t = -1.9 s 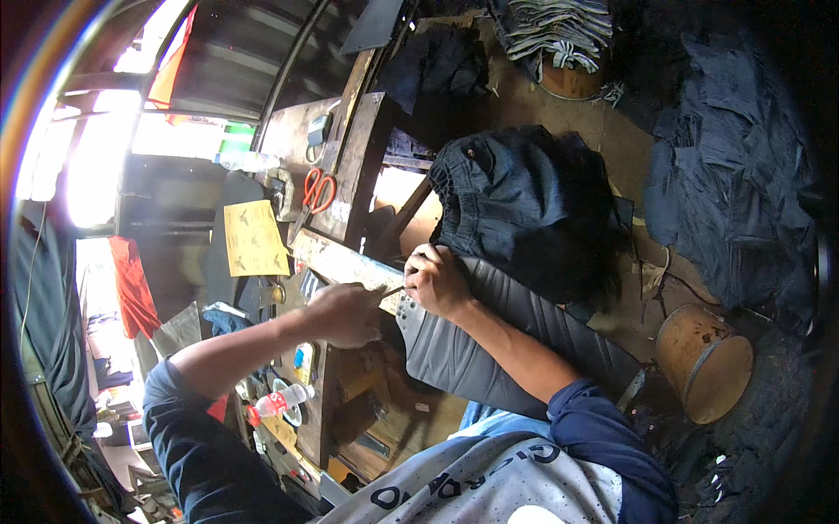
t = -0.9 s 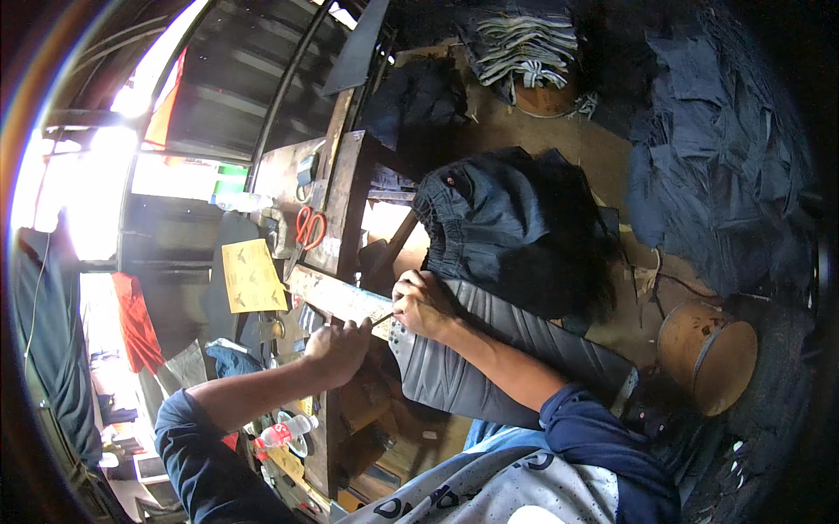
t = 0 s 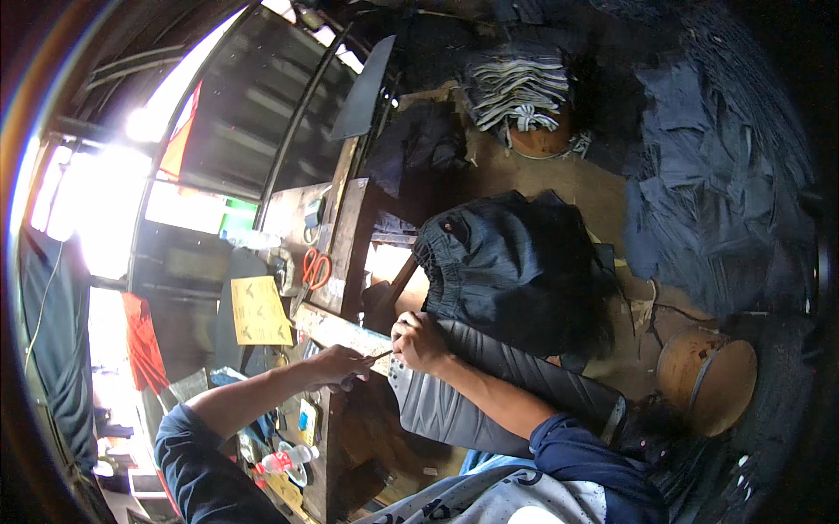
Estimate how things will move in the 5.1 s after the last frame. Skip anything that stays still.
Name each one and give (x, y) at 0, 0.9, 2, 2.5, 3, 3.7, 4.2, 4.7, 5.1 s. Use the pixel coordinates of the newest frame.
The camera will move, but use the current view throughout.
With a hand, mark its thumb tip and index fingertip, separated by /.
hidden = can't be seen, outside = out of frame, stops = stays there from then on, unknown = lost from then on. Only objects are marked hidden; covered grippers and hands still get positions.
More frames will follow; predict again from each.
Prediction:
red-handled screwdriver: (370, 359) (369, 361) (372, 359) (375, 357) (381, 358) (369, 357) (370, 356) (359, 347) (314, 452)
left hand: (368, 377)/(368, 369) (359, 378)/(365, 360) (362, 378)/(362, 373) (361, 375)/(363, 364) (363, 381)/(366, 364) (360, 373)/(365, 369) (369, 370)/(372, 370) (339, 360)/(351, 346) (325, 465)/(315, 450)
right hand: (396, 353)/(400, 351) (393, 351)/(399, 350) (402, 352)/(404, 352) (404, 349)/(403, 348) (402, 333)/(404, 331) (401, 335)/(404, 334) (401, 335)/(404, 333) (402, 333)/(404, 331) (390, 356)/(392, 350)

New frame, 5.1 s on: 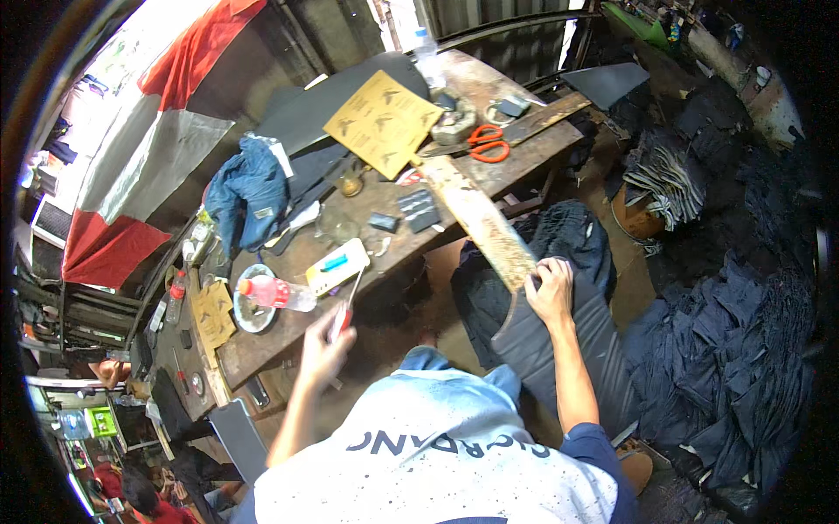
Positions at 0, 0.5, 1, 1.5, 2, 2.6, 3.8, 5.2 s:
red-handled screwdriver: (346, 310) (321, 336) (344, 313) (414, 285) (417, 293) (490, 289) (504, 271) (487, 266)
small dark screw: hidden hidden (451, 269) (538, 283) (527, 284) (519, 283) (503, 279) (500, 277)
left hand: (355, 335)/(346, 308) (326, 357)/(323, 338) (346, 332)/(345, 314) (414, 307)/(415, 286) (420, 313)/(418, 292) (481, 299)/(483, 283) (492, 273)/(496, 267) (472, 266)/(477, 256)
right hand: (523, 274)/(529, 270) (390, 242)/(396, 239) (452, 271)/(455, 268) (538, 284)/(543, 280) (529, 286)/(533, 286) (518, 288)/(530, 277) (501, 283)/(508, 273) (497, 280)/(505, 274)

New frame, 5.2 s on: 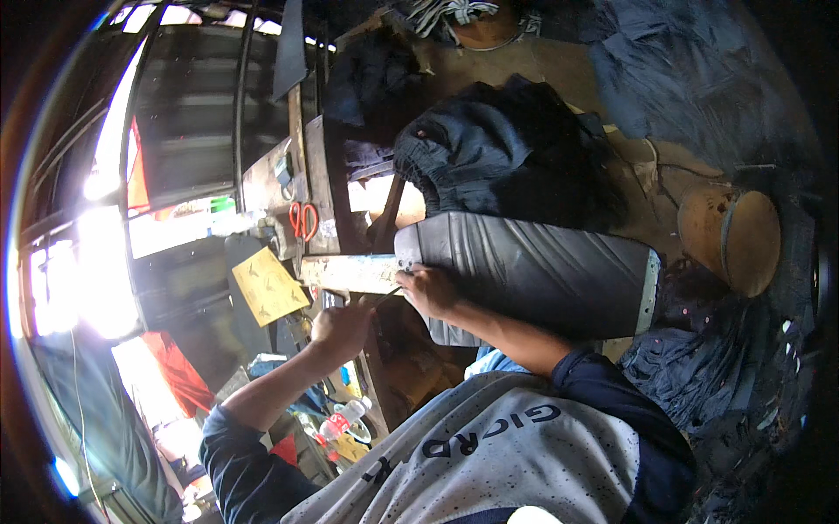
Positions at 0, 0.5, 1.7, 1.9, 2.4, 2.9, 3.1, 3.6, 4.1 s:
left hand: (361, 325)/(363, 307) (366, 328)/(369, 305) (373, 318)/(372, 310) (368, 326)/(372, 301) (375, 317)/(377, 308) (372, 314)/(376, 307) (368, 320)/(381, 300) (371, 324)/(378, 299) (376, 318)/(378, 295)

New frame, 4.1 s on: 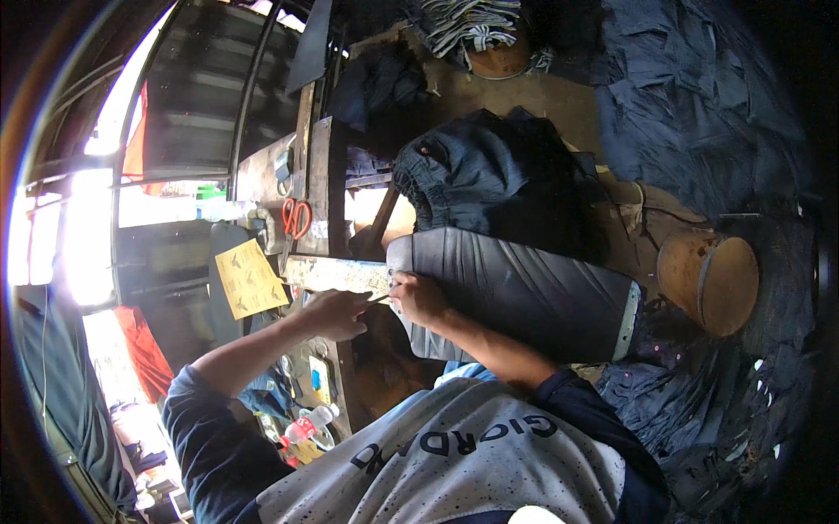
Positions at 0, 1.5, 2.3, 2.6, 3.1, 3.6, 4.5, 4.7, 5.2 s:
left hand: (359, 323)/(363, 301) (357, 322)/(361, 310) (359, 326)/(358, 317) (362, 323)/(364, 303) (360, 322)/(361, 315) (369, 327)/(363, 322) (358, 319)/(364, 304) stops
right hand: (392, 299)/(393, 298) (390, 293)/(393, 294) (388, 293)/(391, 294) (392, 295)/(393, 295) (391, 296)/(393, 294) (392, 294)/(394, 291) (393, 298)/(398, 295) (390, 295)/(394, 292) (378, 325)/(388, 330)

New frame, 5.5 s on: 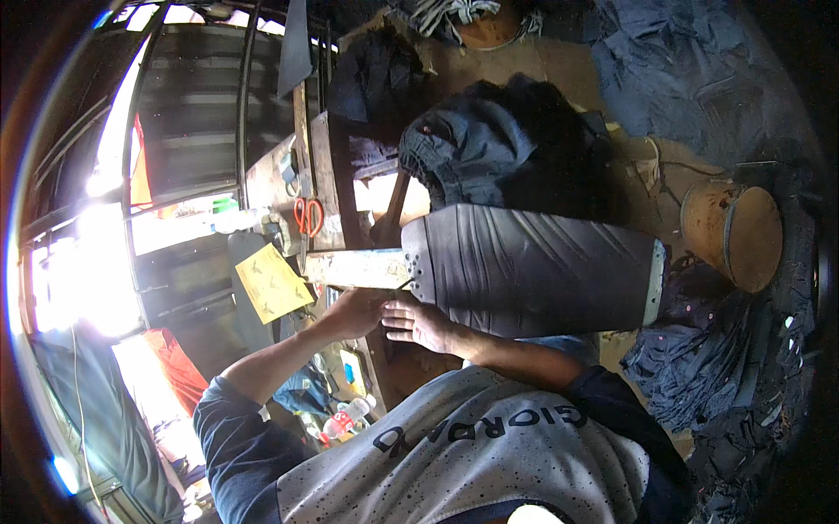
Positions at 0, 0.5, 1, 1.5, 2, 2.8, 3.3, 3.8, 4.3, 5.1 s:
red-handled screwdriver: (389, 293) (382, 303) (386, 291) (386, 294) (388, 289) (384, 284) (354, 344) (359, 391) (369, 409) (498, 299)
left hand: (386, 309)/(393, 296) (378, 307)/(378, 312) (373, 312)/(377, 296) (371, 315)/(381, 291) (371, 311)/(379, 296) (365, 296)/(382, 279) (362, 362)/(353, 342) (367, 400)/(356, 385) (377, 418)/(367, 403) (513, 317)/(505, 322)
right hand: (398, 293)/(384, 306) (388, 290)/(380, 296) (385, 287)/(378, 291) (389, 289)/(383, 293) (395, 288)/(387, 287) (402, 280)/(390, 283) (425, 294)/(425, 267) (357, 328)/(355, 324) (358, 330)/(358, 327) (648, 224)/(644, 218)

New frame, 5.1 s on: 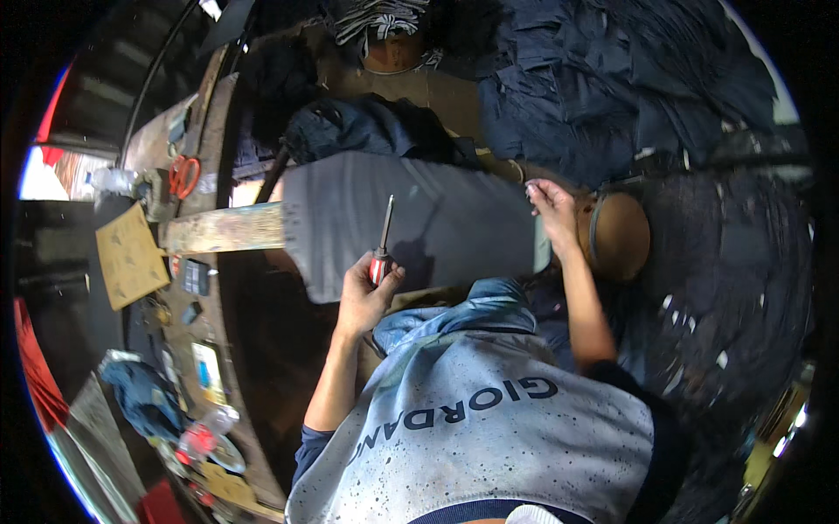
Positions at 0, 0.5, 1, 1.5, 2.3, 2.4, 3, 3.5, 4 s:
red-handled screwdriver: (381, 253) (478, 291) (490, 275) (486, 276) (483, 271) (484, 272) (480, 269) (494, 280) (492, 286)
small metal screw: (530, 187) (507, 185) (500, 186) (493, 187) (488, 184) (488, 183) (499, 185) (510, 222) (516, 236)
left hand: (398, 272)/(389, 279) (505, 279)/(491, 294) (514, 262)/(509, 281) (511, 261)/(502, 279) (510, 257)/(498, 274) (510, 257)/(498, 274) (507, 255)/(496, 272) (512, 255)/(508, 272) (510, 258)/(505, 276)
right hand: (528, 187)/(524, 184) (514, 180)/(501, 185) (499, 185)/(501, 191) (492, 185)/(495, 192) (488, 182)/(490, 189) (487, 182)/(489, 188) (505, 188)/(500, 184) (516, 221)/(508, 217) (523, 235)/(513, 233)

